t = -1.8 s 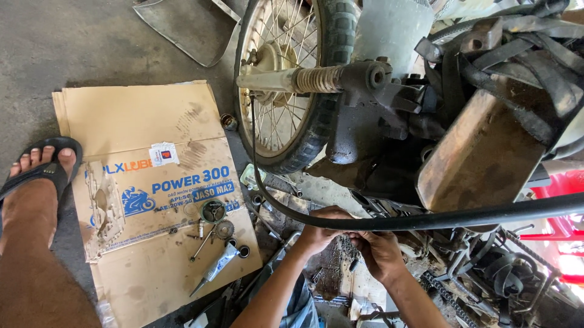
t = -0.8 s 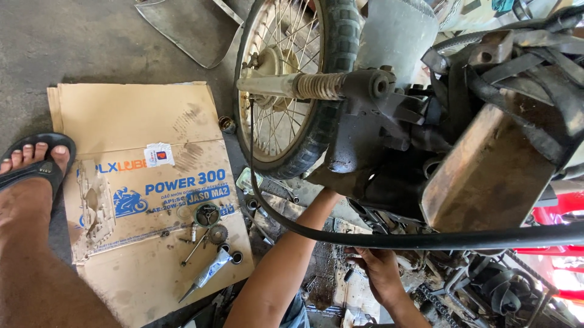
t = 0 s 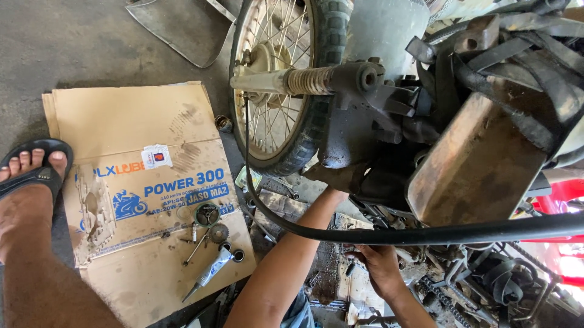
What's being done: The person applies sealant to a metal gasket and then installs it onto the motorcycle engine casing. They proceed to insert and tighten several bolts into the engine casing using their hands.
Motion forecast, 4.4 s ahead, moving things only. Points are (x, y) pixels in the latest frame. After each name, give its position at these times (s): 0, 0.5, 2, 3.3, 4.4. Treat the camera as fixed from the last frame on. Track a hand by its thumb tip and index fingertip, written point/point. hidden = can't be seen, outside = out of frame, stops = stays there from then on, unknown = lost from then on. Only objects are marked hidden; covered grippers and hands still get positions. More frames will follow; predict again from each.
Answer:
grey-blue cloth rag: (299, 314) (299, 314) (299, 314) outside outside
left hand: (354, 164)/(362, 156) (359, 159)/(367, 152) (361, 161)/(371, 155) (210, 184)/(213, 182) (273, 299)/(269, 299)
right hand: (356, 239)/(353, 237) (360, 238)/(354, 234) (358, 240)/(350, 235) (260, 313)/(282, 278) outside/(343, 321)

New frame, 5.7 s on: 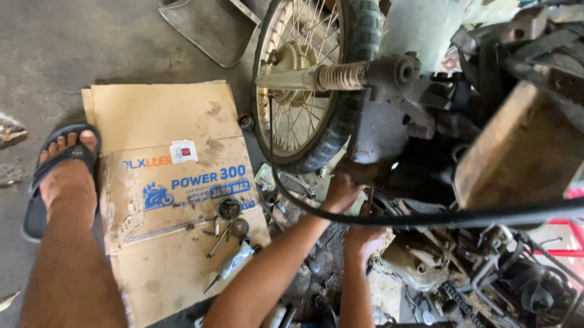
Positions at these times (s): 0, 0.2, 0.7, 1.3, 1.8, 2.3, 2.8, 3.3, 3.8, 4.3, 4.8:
left hand: (367, 188)/(355, 189) (370, 177)/(368, 172) (367, 182)/(366, 182) (369, 181)/(367, 184) (372, 183)/(371, 181) (371, 172)/(375, 171) (374, 177)/(376, 172) (376, 173)/(378, 172) (372, 174)/(374, 174) (367, 175)/(370, 169) (368, 175)/(368, 168)
right hand: (368, 205)/(369, 208) (369, 201)/(369, 198) (345, 203)/(349, 205) (345, 209)/(351, 212) (355, 212)/(358, 210) (363, 207)/(363, 210) (362, 212)/(364, 209) (365, 207)/(366, 211) (361, 205)/(359, 212) (362, 207)/(359, 208) (366, 198)/(361, 204)

